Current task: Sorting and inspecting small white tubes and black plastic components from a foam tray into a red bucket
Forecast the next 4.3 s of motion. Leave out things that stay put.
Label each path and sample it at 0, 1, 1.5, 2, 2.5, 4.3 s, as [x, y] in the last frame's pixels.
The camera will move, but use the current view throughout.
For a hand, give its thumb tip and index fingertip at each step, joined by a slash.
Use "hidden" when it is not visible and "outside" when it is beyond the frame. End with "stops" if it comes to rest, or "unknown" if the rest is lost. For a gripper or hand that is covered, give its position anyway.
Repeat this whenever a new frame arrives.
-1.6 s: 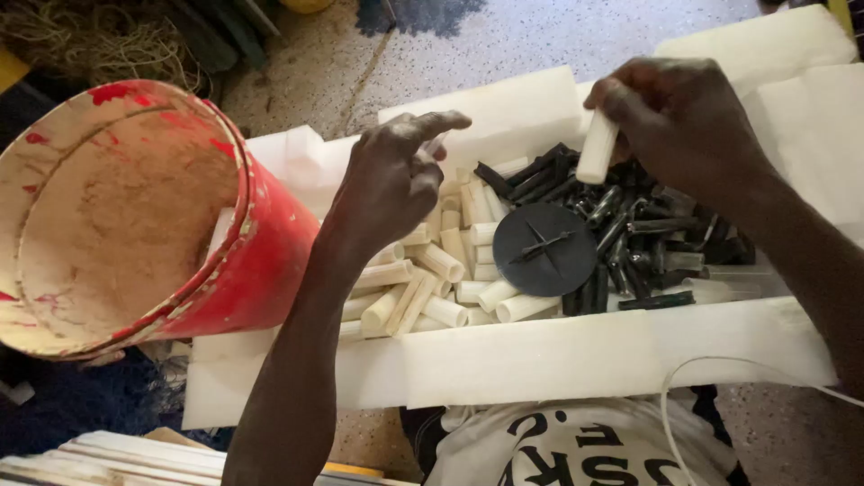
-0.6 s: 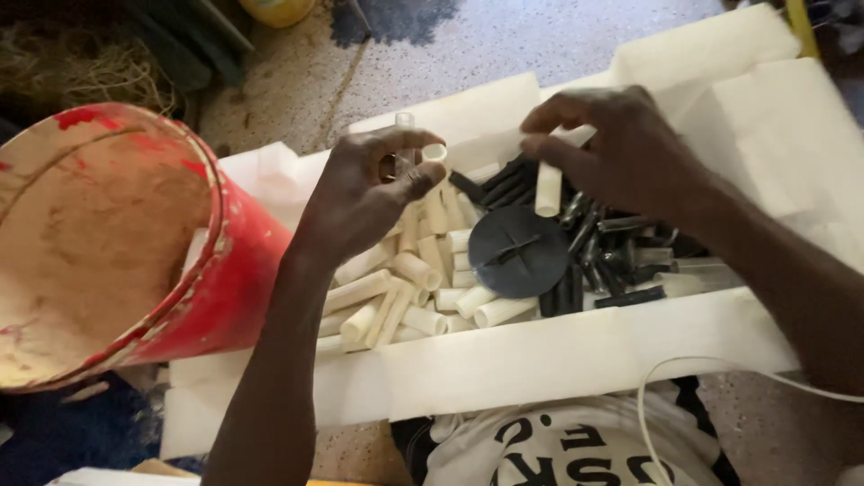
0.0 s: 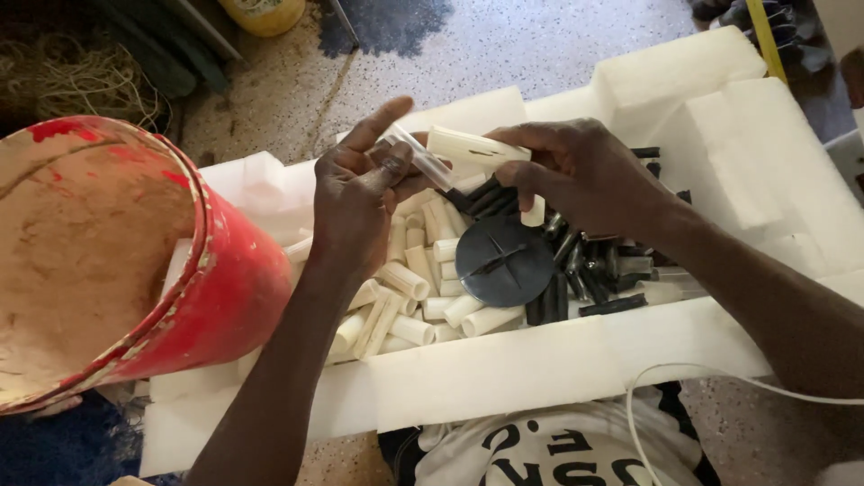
white tube with dark streak: [477, 149] [463, 139] [490, 142] [495, 128] [493, 130] hidden
clear plastic tube: [420, 157] [463, 169] [391, 128] [391, 126] [390, 127] hidden
left hand: [412, 147]/[408, 102] [448, 166]/[427, 136] [359, 124]/[351, 111] [362, 123]/[352, 113] [367, 128]/[356, 108] unknown
right hand: [499, 171]/[477, 146] [495, 165]/[479, 151] [522, 147]/[504, 130] [526, 137]/[510, 115] [527, 142]/[510, 115] [550, 124]/[547, 126]

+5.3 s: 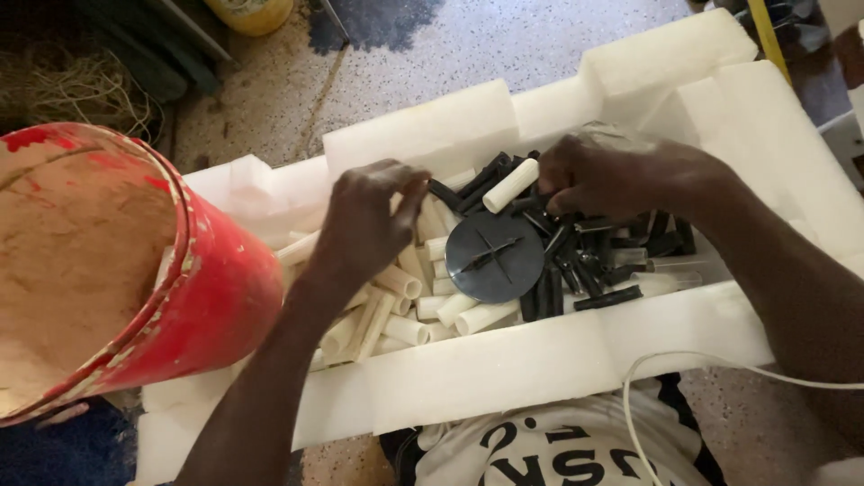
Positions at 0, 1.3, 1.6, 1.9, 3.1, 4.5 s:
short white tube: [510, 185] [433, 149] [461, 169] [463, 171] [458, 163] hidden
black plastic tube: hidden [496, 132] [480, 179] [475, 194] hidden [31, 313]
left hand: [430, 190]/[435, 189] [417, 165]/[426, 139] [447, 178]/[456, 157] [454, 182]/[460, 160] [455, 185]/[447, 153] [29, 222]/[48, 166]
right hand: [546, 213]/[558, 203] [525, 131]/[518, 129] [493, 177]/[487, 162] [484, 176]/[483, 173] [488, 135]/[480, 143] [543, 185]/[555, 196]

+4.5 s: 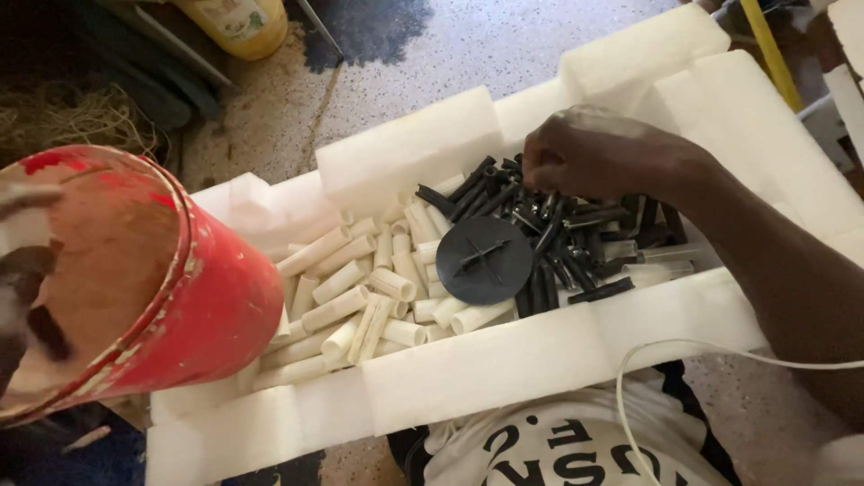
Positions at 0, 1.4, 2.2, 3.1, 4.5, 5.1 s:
short white tube: hidden hidden [425, 204] [429, 191] [434, 188] [438, 186]
black plastic tube: hidden hidden [503, 143] [468, 165] [468, 141] [452, 159]
left hand: [43, 248]/[59, 194] [398, 308]/[411, 280] [423, 220]/[424, 192] [416, 194]/[425, 164] [428, 204]/[429, 168] [430, 206]/[430, 163]
right hand: [525, 182]/[539, 192] [538, 234]/[553, 234] [517, 111]/[547, 154] [488, 150]/[481, 145] [485, 124]/[483, 115] [457, 154]/[454, 156]

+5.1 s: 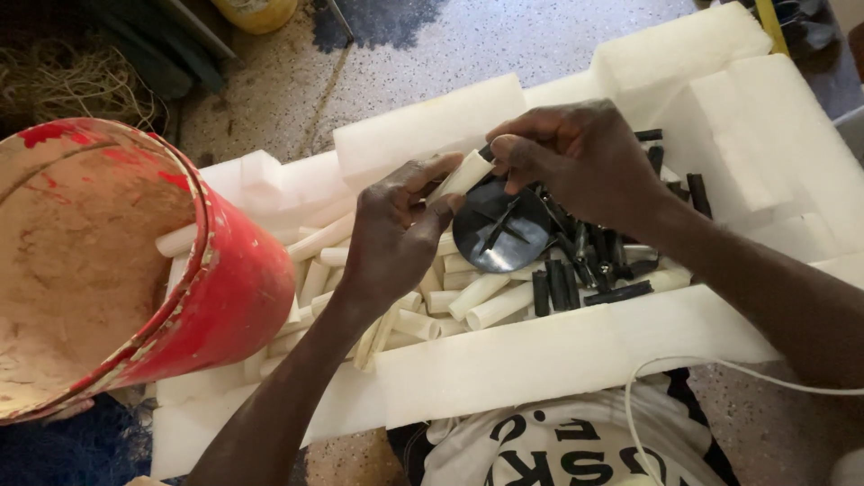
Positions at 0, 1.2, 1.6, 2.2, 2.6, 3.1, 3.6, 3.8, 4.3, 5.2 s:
short white tube: [460, 180] hidden hidden [164, 259] stops
glossy dark plastic tube: hidden hidden hidden [580, 171] [553, 155] [548, 141] [565, 112] [581, 124] [651, 122] hidden
long white tube: hidden hidden hidden hidden hidden hidden [416, 218] [406, 221] [407, 233] hidden
right hand: [494, 148]/[488, 149] [584, 210]/[614, 199] [596, 220]/[604, 221] [597, 135]/[577, 142] [574, 148]/[562, 139] [565, 120]/[564, 120] [548, 137]/[565, 134] [569, 108]/[586, 101] [635, 84]/[631, 85] [632, 146]/[638, 162]

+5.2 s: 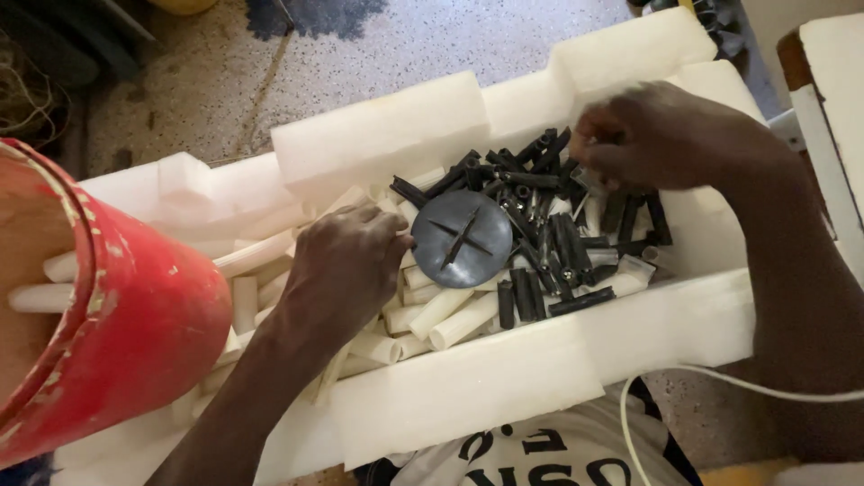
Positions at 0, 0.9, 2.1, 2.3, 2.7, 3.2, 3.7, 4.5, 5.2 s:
black plastic disc with cross ribs: [462, 238] [462, 238] [462, 234] [454, 210] [425, 157] stops
short white tube: hidden hidden hidden [418, 231] [410, 197] [394, 192] [383, 185] [392, 184] [411, 192]
black plastic tube: hidden hidden hidden hidden hidden hidden hidden [449, 150] [425, 173]
left hand: [405, 236]/[391, 247] [403, 234]/[396, 241] [432, 255]/[434, 230] [428, 230]/[428, 188] [405, 212]/[389, 144] [396, 214]/[399, 135] [395, 203]/[381, 138] [429, 224]/[374, 140] [452, 239]/[393, 146]
right hand: [589, 156]/[595, 172] [574, 209]/[563, 188] [504, 200]/[517, 196] [486, 197]/[493, 202] [510, 172]/[519, 188] [512, 200]/[516, 201] [479, 240]/[461, 209] [483, 184]/[492, 188] [445, 210]/[456, 226]

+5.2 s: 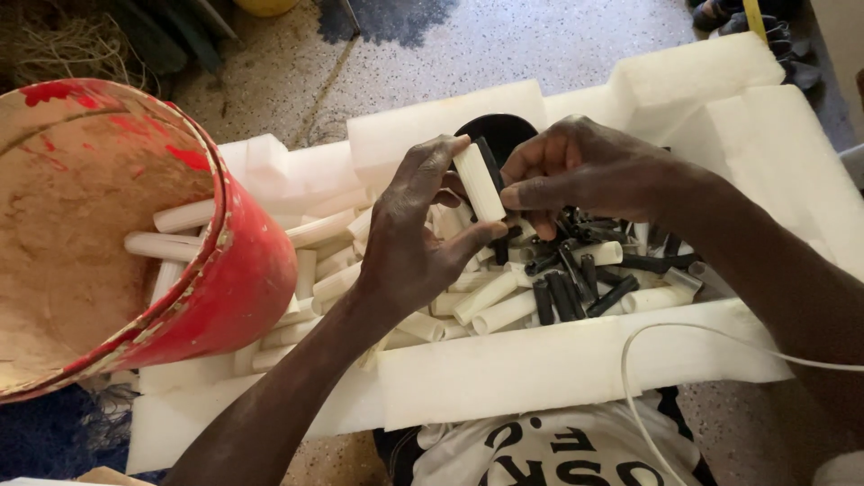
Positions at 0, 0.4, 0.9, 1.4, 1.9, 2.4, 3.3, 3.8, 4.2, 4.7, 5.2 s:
short white tube: [479, 182] [474, 175] [430, 145] [423, 152] [460, 179] [456, 196] hidden hidden hidden hidden hidden
black plastic tube: [491, 167] [494, 177] [480, 154] [486, 162] hidden hidden hidden hidden hidden hidden hidden
left hand: [511, 230]/[469, 139] [501, 229]/[455, 131] [455, 171]/[413, 129] [453, 175]/[406, 129] [468, 190]/[465, 161] [485, 199]/[480, 167] unknown
right hand: [506, 203]/[514, 220] [504, 201]/[509, 223] [513, 181]/[500, 192] [519, 186]/[504, 174] [505, 177]/[502, 178] [484, 173]/[497, 191] [518, 114]/[522, 150] [512, 119]/[522, 143] [532, 120]/[550, 148] [555, 163]/[569, 178] [575, 159]/[571, 172]

